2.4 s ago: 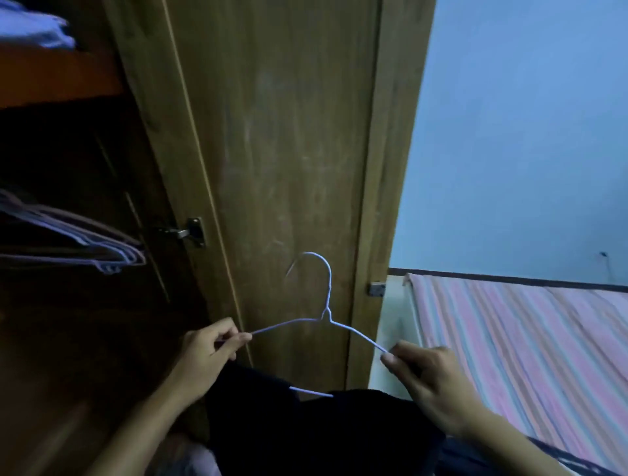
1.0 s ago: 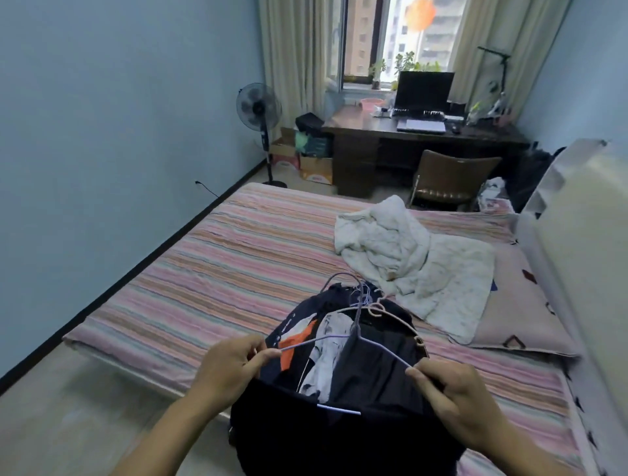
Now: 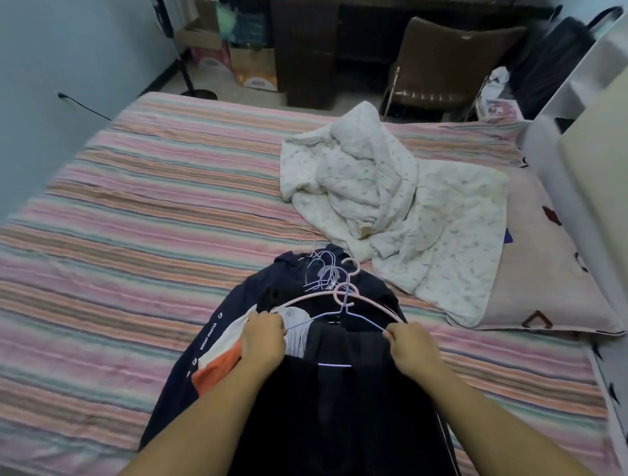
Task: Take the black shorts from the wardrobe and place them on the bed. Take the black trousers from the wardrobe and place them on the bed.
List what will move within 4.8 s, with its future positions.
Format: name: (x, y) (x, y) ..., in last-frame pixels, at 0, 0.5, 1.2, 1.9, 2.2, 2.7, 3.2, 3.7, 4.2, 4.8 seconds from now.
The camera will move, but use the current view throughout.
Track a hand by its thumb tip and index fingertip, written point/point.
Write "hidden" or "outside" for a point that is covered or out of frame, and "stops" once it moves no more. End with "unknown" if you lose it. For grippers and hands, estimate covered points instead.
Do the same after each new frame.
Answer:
black garment on a lilac wire hanger: (336, 407) (335, 396) (278, 423) stops
left hand: (278, 325)/(278, 327) (293, 344)/(294, 334) (190, 372)/(186, 337) unknown
right hand: (388, 331)/(387, 339) (373, 330)/(377, 333) (213, 370)/(230, 344) unknown

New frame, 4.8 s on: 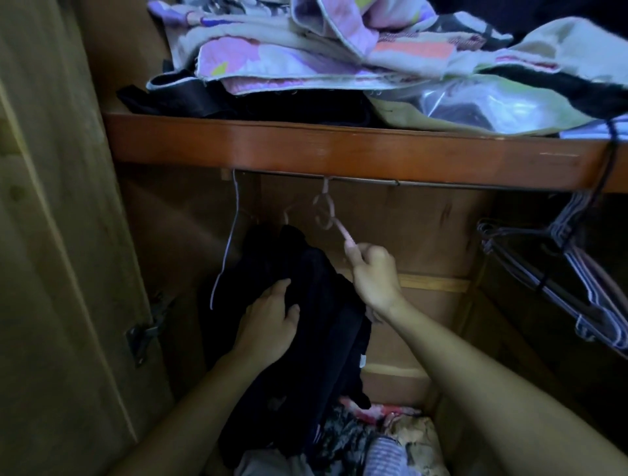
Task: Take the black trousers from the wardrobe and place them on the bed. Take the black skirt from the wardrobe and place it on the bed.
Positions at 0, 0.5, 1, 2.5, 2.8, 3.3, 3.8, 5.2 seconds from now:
black trousers on a pink plastic hanger: (304, 348) (460, 472) outside hidden hidden hidden hidden hidden
left hand: (297, 300)/(288, 272) (393, 339)/(389, 306) outside unknown
right hand: (350, 240)/(355, 270) (557, 424)/(568, 465) outside unknown

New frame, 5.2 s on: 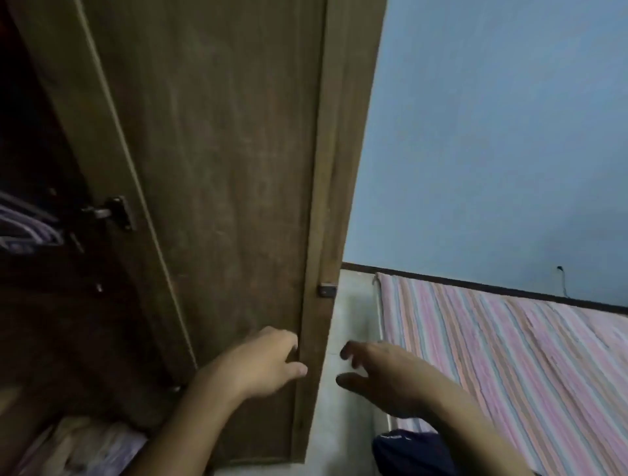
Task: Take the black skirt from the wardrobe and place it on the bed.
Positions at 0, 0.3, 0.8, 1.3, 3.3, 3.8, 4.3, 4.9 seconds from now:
black shorts on a blue wire hanger: hidden hidden hidden hidden hidden hidden (297, 447) outside
left hand: (309, 364)/(302, 346) (136, 364)/(128, 355) outside unknown
right hand: (335, 373)/(336, 351) (155, 363)/(166, 351) outside unknown

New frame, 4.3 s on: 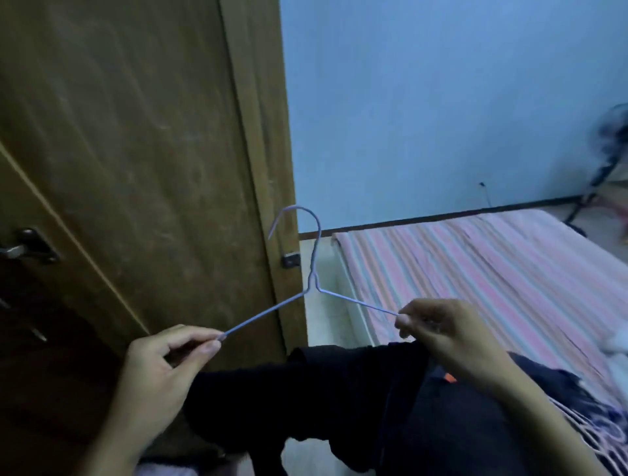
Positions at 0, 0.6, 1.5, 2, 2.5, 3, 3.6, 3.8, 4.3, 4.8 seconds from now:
black shorts on a blue wire hanger: (314, 398) (507, 412) (577, 447) (589, 466) (570, 456) (570, 456) (555, 474) (556, 471) (580, 446) (612, 366)
left hand: (214, 352)/(224, 348) (425, 309)/(438, 311) (549, 358)/(554, 361) (581, 391)/(581, 395) (550, 455)/(573, 421) (518, 456)/(532, 441) (530, 418)/(532, 409) (524, 414)/(533, 401) (551, 387)/(546, 386) (526, 308)/(532, 304)
right hand: (396, 318)/(401, 335) (615, 407)/outside outside outside outside outside outside outside outside outside

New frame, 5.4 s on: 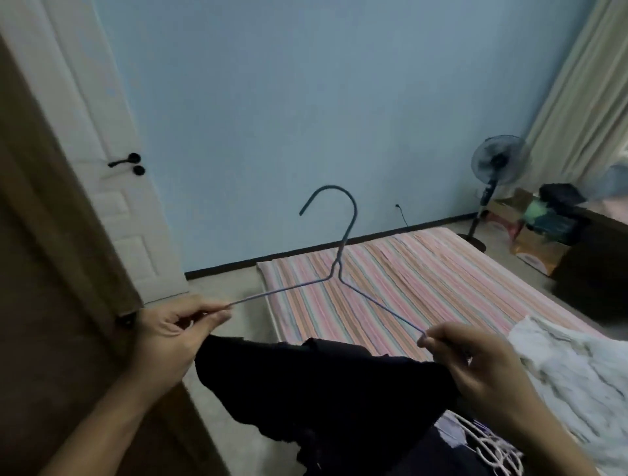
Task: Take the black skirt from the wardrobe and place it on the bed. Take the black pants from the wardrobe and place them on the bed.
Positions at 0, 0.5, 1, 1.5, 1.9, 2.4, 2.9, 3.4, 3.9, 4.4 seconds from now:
black shorts on a blue wire hanger: (329, 393) outside outside outside outside outside outside stops
left hand: (236, 312)/(232, 306) outside unknown
right hand: (424, 344)/(420, 352) (82, 428)/(29, 466) outside unknown

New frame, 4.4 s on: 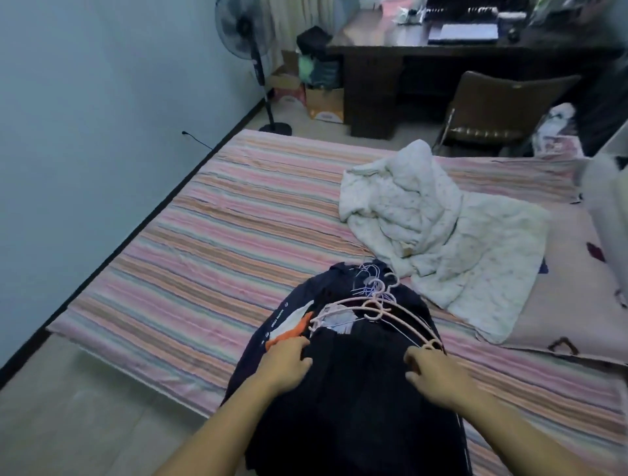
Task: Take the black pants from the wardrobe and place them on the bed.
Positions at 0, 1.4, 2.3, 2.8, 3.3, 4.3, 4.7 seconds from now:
right hand: (405, 372)/(406, 365) (419, 367)/(432, 357) unknown

